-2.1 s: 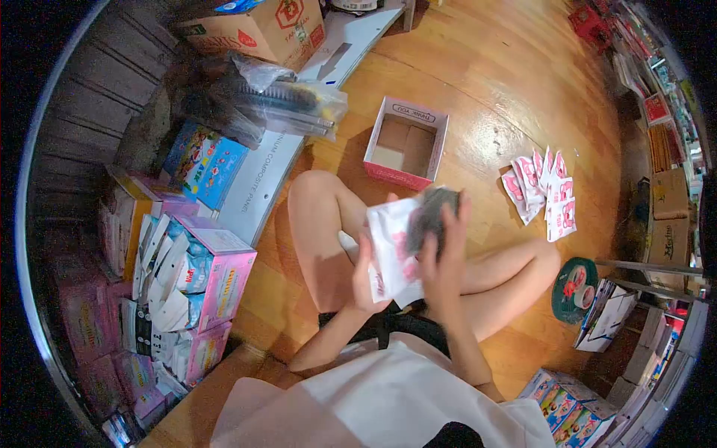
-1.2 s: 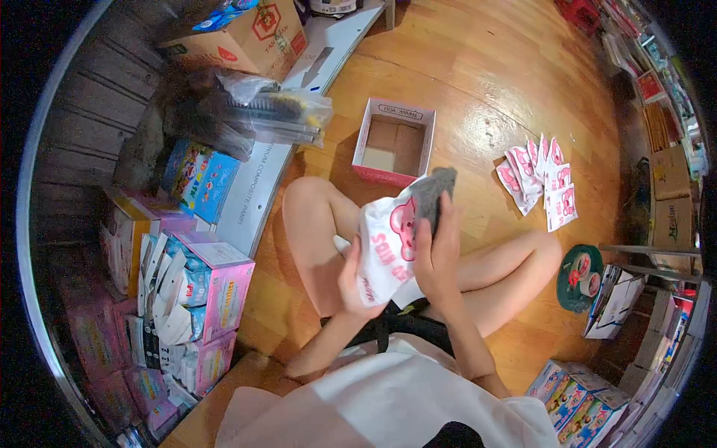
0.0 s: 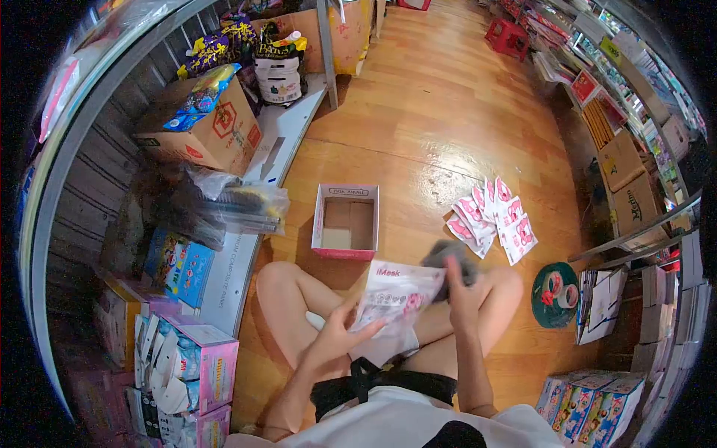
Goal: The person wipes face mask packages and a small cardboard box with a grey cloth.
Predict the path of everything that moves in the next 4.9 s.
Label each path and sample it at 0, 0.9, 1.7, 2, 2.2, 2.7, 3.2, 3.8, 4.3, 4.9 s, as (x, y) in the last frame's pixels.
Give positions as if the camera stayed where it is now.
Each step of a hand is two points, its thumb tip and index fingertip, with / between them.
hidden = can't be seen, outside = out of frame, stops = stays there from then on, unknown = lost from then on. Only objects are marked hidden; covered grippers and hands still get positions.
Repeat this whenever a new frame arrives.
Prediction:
grey cloth: (450, 265) (348, 304) (349, 292) (362, 268) (362, 302) (446, 290) (424, 261) (479, 249) (499, 263) (440, 294)
white and pink face mask package: (394, 305) (328, 272) (337, 280) (346, 306) (332, 282) (420, 260) (397, 248) stops
white and pink face mask package: (475, 223) (475, 223) (475, 223) (475, 223) (475, 223) (475, 223) (475, 223) (479, 221) (481, 238) (392, 298)
white and pink face mask package: (463, 231) (463, 231) (463, 231) (463, 231) (463, 231) (463, 231) (463, 231) (463, 231) (449, 237) (438, 243)
left hand: (380, 323)/(374, 297) (308, 307)/(339, 283) (333, 312)/(363, 297) (339, 315)/(358, 294) (314, 294)/(343, 273) (379, 302)/(402, 279) (353, 309)/(368, 303) (341, 301)/(355, 297) (354, 307)/(350, 290) (359, 306)/(379, 300)
right hand: (446, 262)/(447, 259) (342, 334)/(339, 306) (347, 319)/(350, 281) (356, 301)/(363, 272) (347, 344)/(359, 302) (442, 280)/(439, 276) (414, 252)/(424, 258) (479, 236)/(485, 233) (494, 269)/(499, 255) (444, 290)/(444, 263)

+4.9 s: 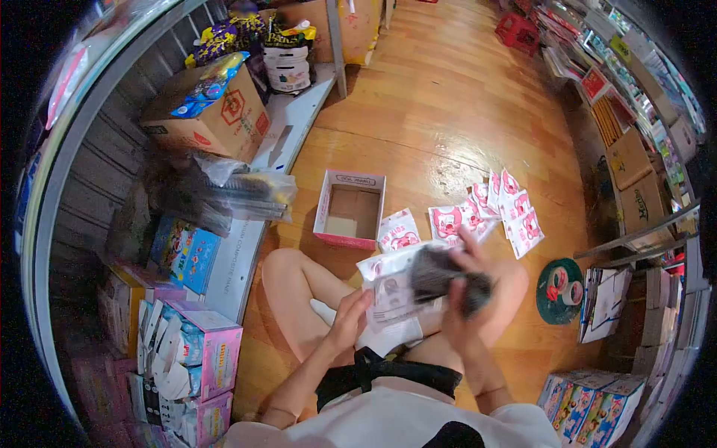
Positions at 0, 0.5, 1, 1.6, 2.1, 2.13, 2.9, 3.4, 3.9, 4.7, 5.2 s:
grey cloth: (446, 280) (359, 248) (351, 288) (397, 230) (383, 244) (375, 253) (375, 231) (426, 242) (450, 250) (359, 298) (360, 283)
white and pink face mask package: (398, 284) (349, 284) (335, 255) (359, 272) (359, 277) (348, 271) (368, 281) (371, 281) (355, 286) (361, 278) (329, 277)
left hand: (364, 292)/(384, 287) (337, 290)/(356, 267) (315, 278)/(345, 253) (343, 290)/(363, 268) (357, 306)/(375, 283) (355, 304)/(369, 283) (363, 314)/(379, 292) (393, 320)/(390, 286) (329, 280)/(351, 261) (341, 324)/(353, 269) (308, 300)/(339, 267)
right hand: (450, 276)/(450, 249) (358, 274)/(358, 234) (358, 308)/(367, 267) (387, 252)/(387, 228) (376, 259)/(379, 232) (369, 272)/(375, 240) (383, 252)/(370, 245) (415, 252)/(415, 243) (429, 249)/(438, 236) (365, 322)/(370, 275) (354, 307)/(350, 288)

